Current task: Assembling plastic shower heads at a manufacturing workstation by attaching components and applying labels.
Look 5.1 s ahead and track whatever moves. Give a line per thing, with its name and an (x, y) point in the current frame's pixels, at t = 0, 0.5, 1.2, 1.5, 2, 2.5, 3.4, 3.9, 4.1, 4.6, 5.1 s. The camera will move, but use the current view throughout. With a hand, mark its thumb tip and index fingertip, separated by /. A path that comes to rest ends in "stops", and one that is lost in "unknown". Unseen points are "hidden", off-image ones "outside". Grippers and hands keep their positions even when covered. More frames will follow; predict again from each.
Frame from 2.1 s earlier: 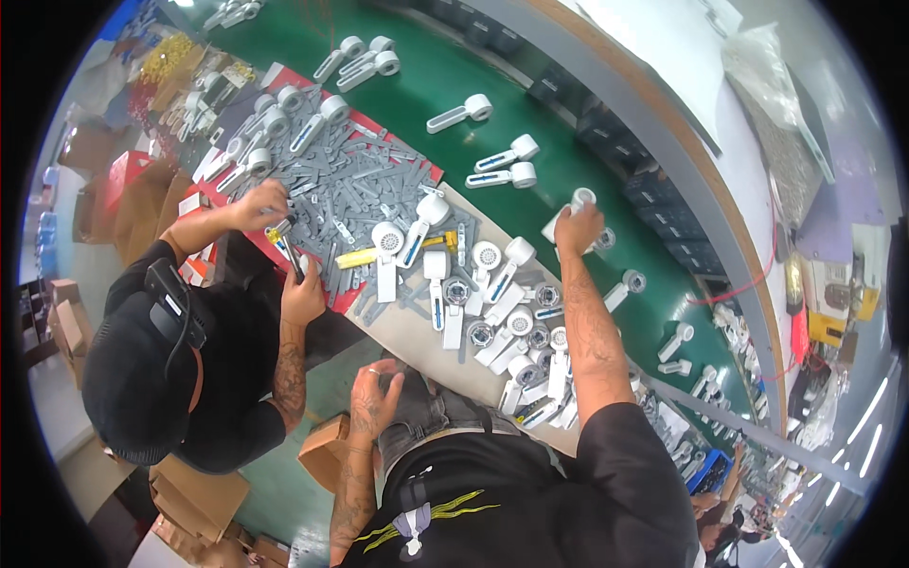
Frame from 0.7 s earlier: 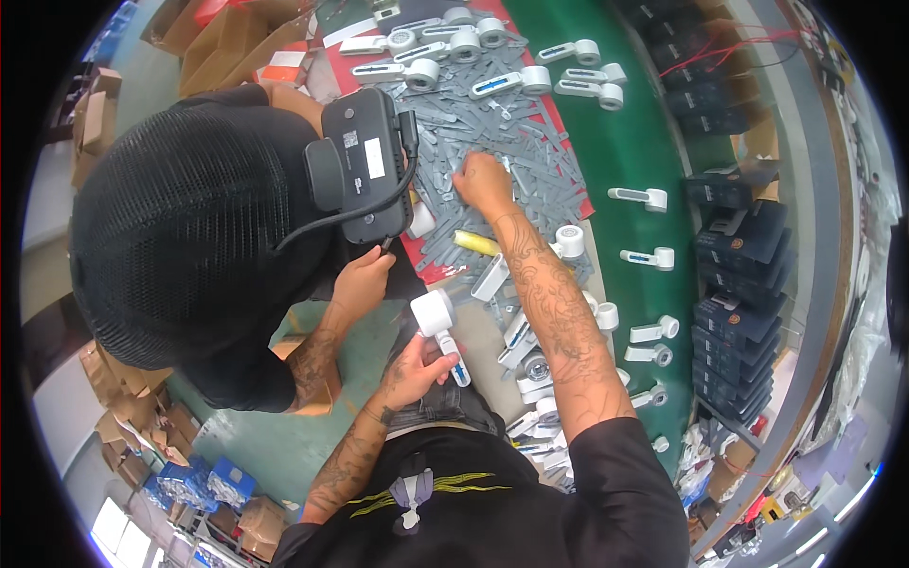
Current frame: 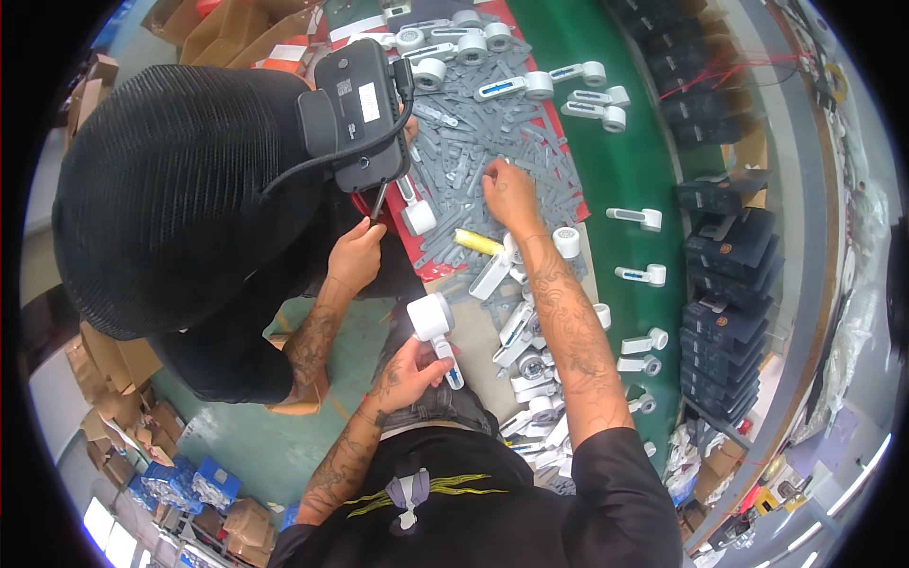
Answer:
white shower head: (438, 337) (439, 339) (432, 324) (427, 335) (435, 336) (453, 354) (430, 349) (462, 365) (460, 369) (472, 399) (454, 403)
gray plastic cover strip: hidden hidden hidden hidden (511, 167) hidden hidden (482, 414) (479, 409) (478, 428) (478, 445)
left hand: (447, 362)/(445, 333) (443, 367)/(442, 338) (440, 362)/(444, 336) (431, 370)/(434, 342) (439, 367)/(444, 339) (455, 380)/(458, 353) (443, 382)/(444, 354) (478, 414)/(477, 376) (480, 418)/(478, 381) (482, 449)/(487, 420) (471, 441)/(471, 408)
right hand: (484, 178)/(492, 175) (469, 189)/(467, 178) (516, 204)/(518, 202) (484, 199)/(478, 185) (515, 165)/(515, 166) (494, 193)/(493, 190) (504, 224)/(508, 213) (492, 427)/(493, 413) (491, 434)/(492, 420) (483, 450)/(475, 418) (475, 457)/(485, 446)

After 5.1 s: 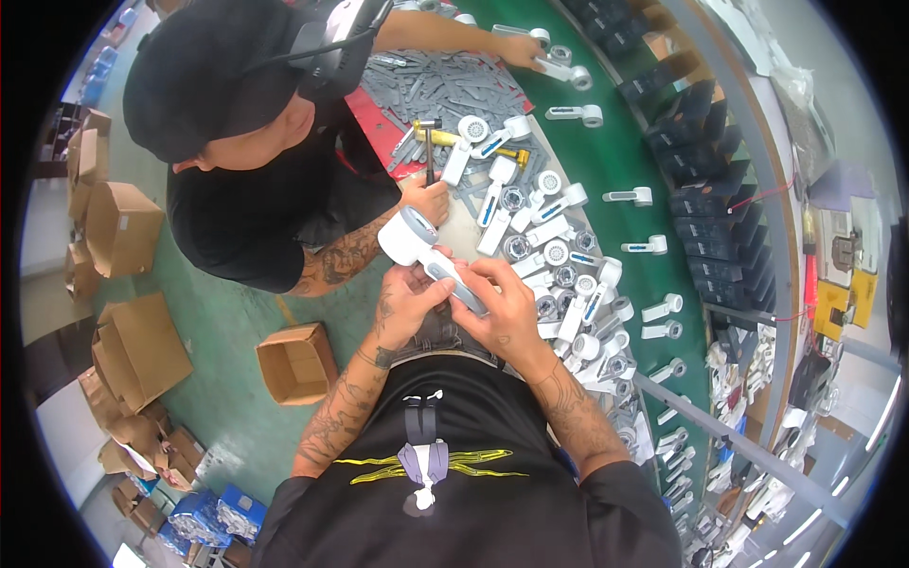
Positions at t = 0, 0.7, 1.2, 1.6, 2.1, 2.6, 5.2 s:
white shower head: (430, 258) (438, 286) (451, 260) (448, 261) (505, 201) (646, 228) (646, 228)
white shower head: (646, 246) (646, 246) (646, 246) (646, 246) (646, 246) (600, 159) (421, 172)
left hand: (449, 280)/(445, 251) (425, 306)/(432, 269) (452, 284)/(436, 270) (447, 289)/(435, 282) (447, 229)/(449, 188) (445, 261)/(441, 247) (438, 203)/(436, 192)
right hand: (456, 300)/(460, 270) (461, 300)/(458, 279) (449, 217)/(448, 213) (439, 219)/(443, 221) (517, 218)/(509, 219) (590, 165)/(603, 182) (461, 232)/(467, 210)

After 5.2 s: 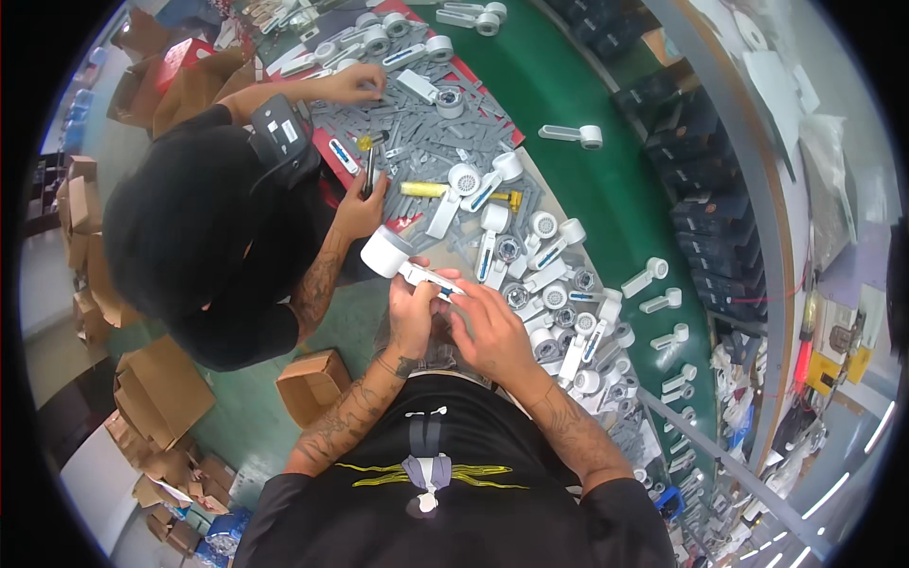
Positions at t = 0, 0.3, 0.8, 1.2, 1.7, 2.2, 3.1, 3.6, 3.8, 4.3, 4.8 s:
white shower head: (408, 267) (396, 220) (411, 190) (413, 196) (414, 213) (408, 215) (399, 207) (407, 225) (431, 253) (432, 308) (471, 356)
gray plastic cover strip: hidden hidden hidden hidden hidden hidden (474, 95) (449, 230) (456, 281) (447, 329) (466, 350)
left hand: (431, 282)/(428, 264) (412, 247)/(415, 231) (423, 221)/(425, 210) (429, 231)/(426, 213) (431, 253)/(432, 227) (416, 250)/(425, 230) (409, 240)/(418, 216) (417, 253)/(424, 219) (445, 286)/(449, 245) (457, 341)/(450, 299) (457, 359)/(453, 325)
right hand: (456, 318)/(459, 299) (450, 293)/(447, 270) (454, 268)/(454, 238) (459, 222)/(467, 220) (506, 101)/(505, 102) (487, 113)/(486, 118) (474, 98)/(472, 103) (467, 253)/(461, 218) (479, 304)/(464, 277) (478, 361)/(463, 335) (464, 386)/(461, 343)

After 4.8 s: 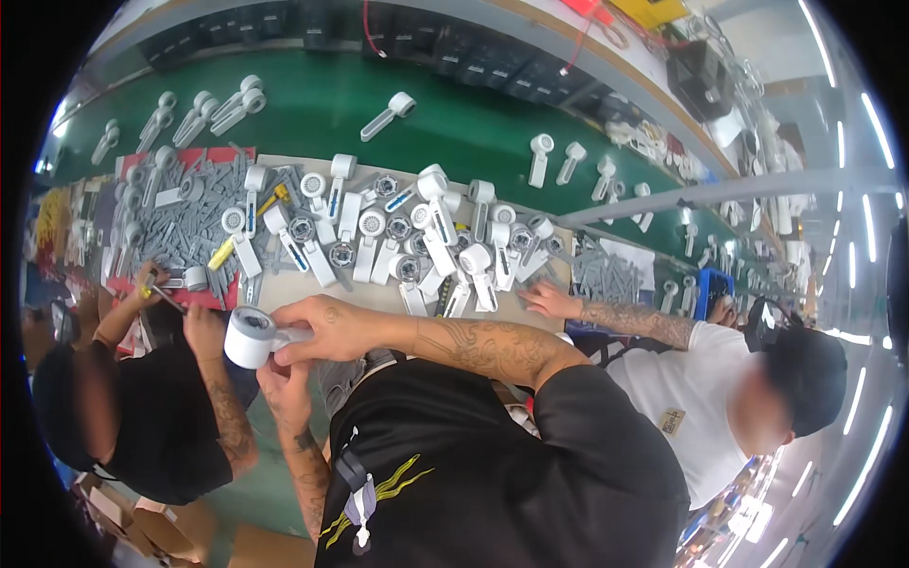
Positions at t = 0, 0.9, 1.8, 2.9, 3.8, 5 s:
white shower head: (268, 338) (256, 338) hidden (314, 313) (373, 95) (373, 95)
left hand: (303, 349)/(284, 327) (286, 348)/(263, 319) (334, 318)/(326, 319) (323, 336)/(304, 315) (309, 346)/(311, 341) (260, 339)/(267, 333)
right hand: (289, 366)/(268, 335) (305, 358)/(297, 327) (300, 314)/(305, 313) (302, 315)/(313, 310) (314, 142)/(315, 142) (266, 141)/(272, 117)

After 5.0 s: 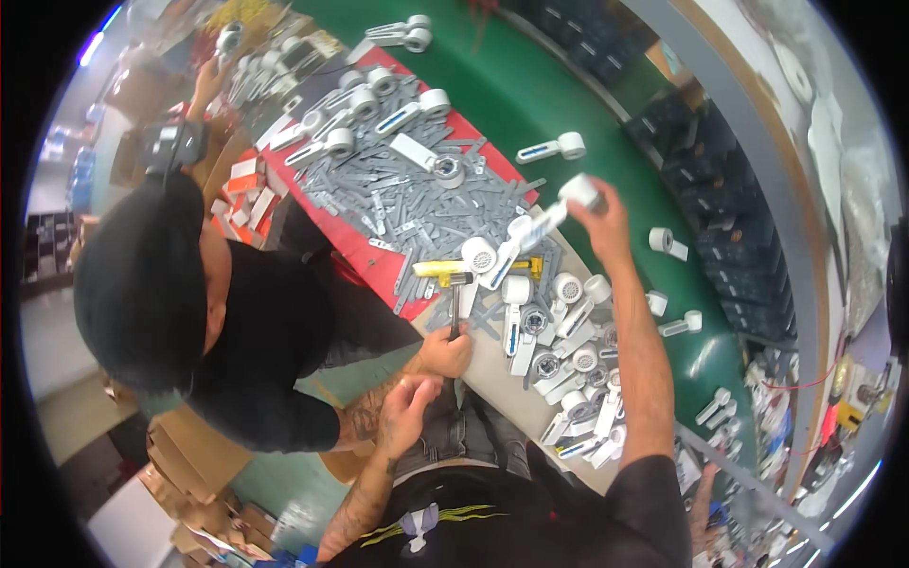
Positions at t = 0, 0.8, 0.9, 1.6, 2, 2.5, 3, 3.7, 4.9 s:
white shower head: (562, 207) (438, 385) (435, 390) (342, 338) (320, 311) (321, 326) (355, 370) (457, 512) outside
gray plastic cover strip: hidden hidden hidden hidden hidden hidden hidden (490, 439) (510, 474)
left hand: (433, 385)/(438, 378) (479, 361)/(476, 333) (485, 363)/(480, 337) (432, 329)/(421, 312) (414, 316)/(408, 301) (390, 331)/(382, 321) (406, 382)/(398, 365) (478, 431)/(469, 394) (498, 469)/(492, 437)
right hand: (573, 205)/(589, 183) (503, 389)/(499, 374) (507, 389)/(503, 379) (466, 347)/(461, 333) (441, 329)/(438, 316) (437, 267)/(434, 272) (358, 225)/(361, 213) (497, 449)/(492, 433) (511, 490)/(522, 474)

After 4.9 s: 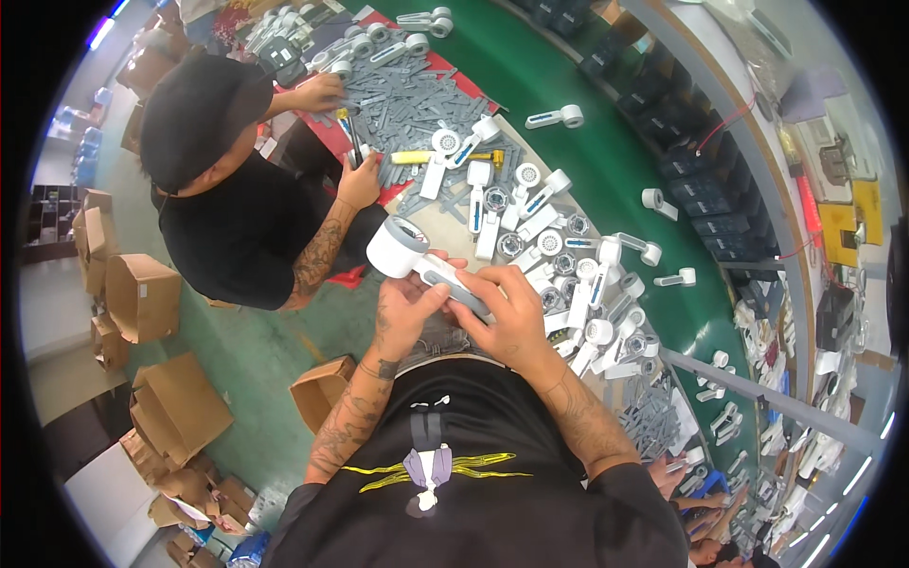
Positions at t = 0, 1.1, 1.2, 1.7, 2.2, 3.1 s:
white shower head: (425, 266) (444, 281) (452, 285) (428, 300) (624, 229) (658, 264)
gray plastic cover strip: (456, 290) (435, 270) (442, 272) hidden hidden hidden
left hand: (444, 287)/(440, 256) (448, 287)/(431, 275) (450, 285)/(433, 275) (441, 292)/(428, 272) (454, 245)/(448, 220) (404, 239)/(402, 232)
right hand: (457, 308)/(464, 270) (423, 245)/(422, 238) (416, 228)/(425, 232) (426, 242)/(435, 245) (622, 215)/(620, 216) (476, 65)/(503, 59)

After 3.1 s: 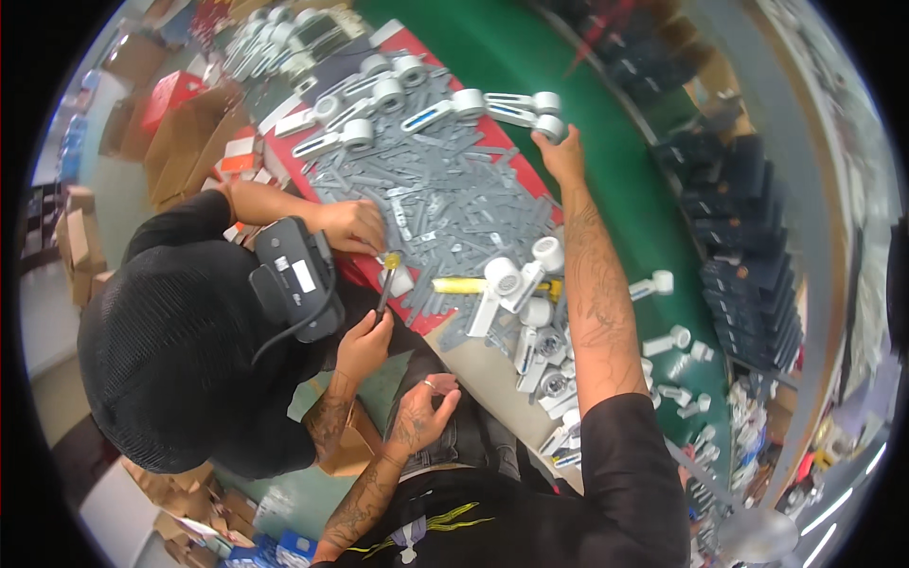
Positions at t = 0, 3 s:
white shower head: (531, 122) outside
left hand: (455, 393)/(451, 380) (506, 489)/(504, 458)
right hand: (540, 135)/(571, 130) (531, 516)/(545, 503)

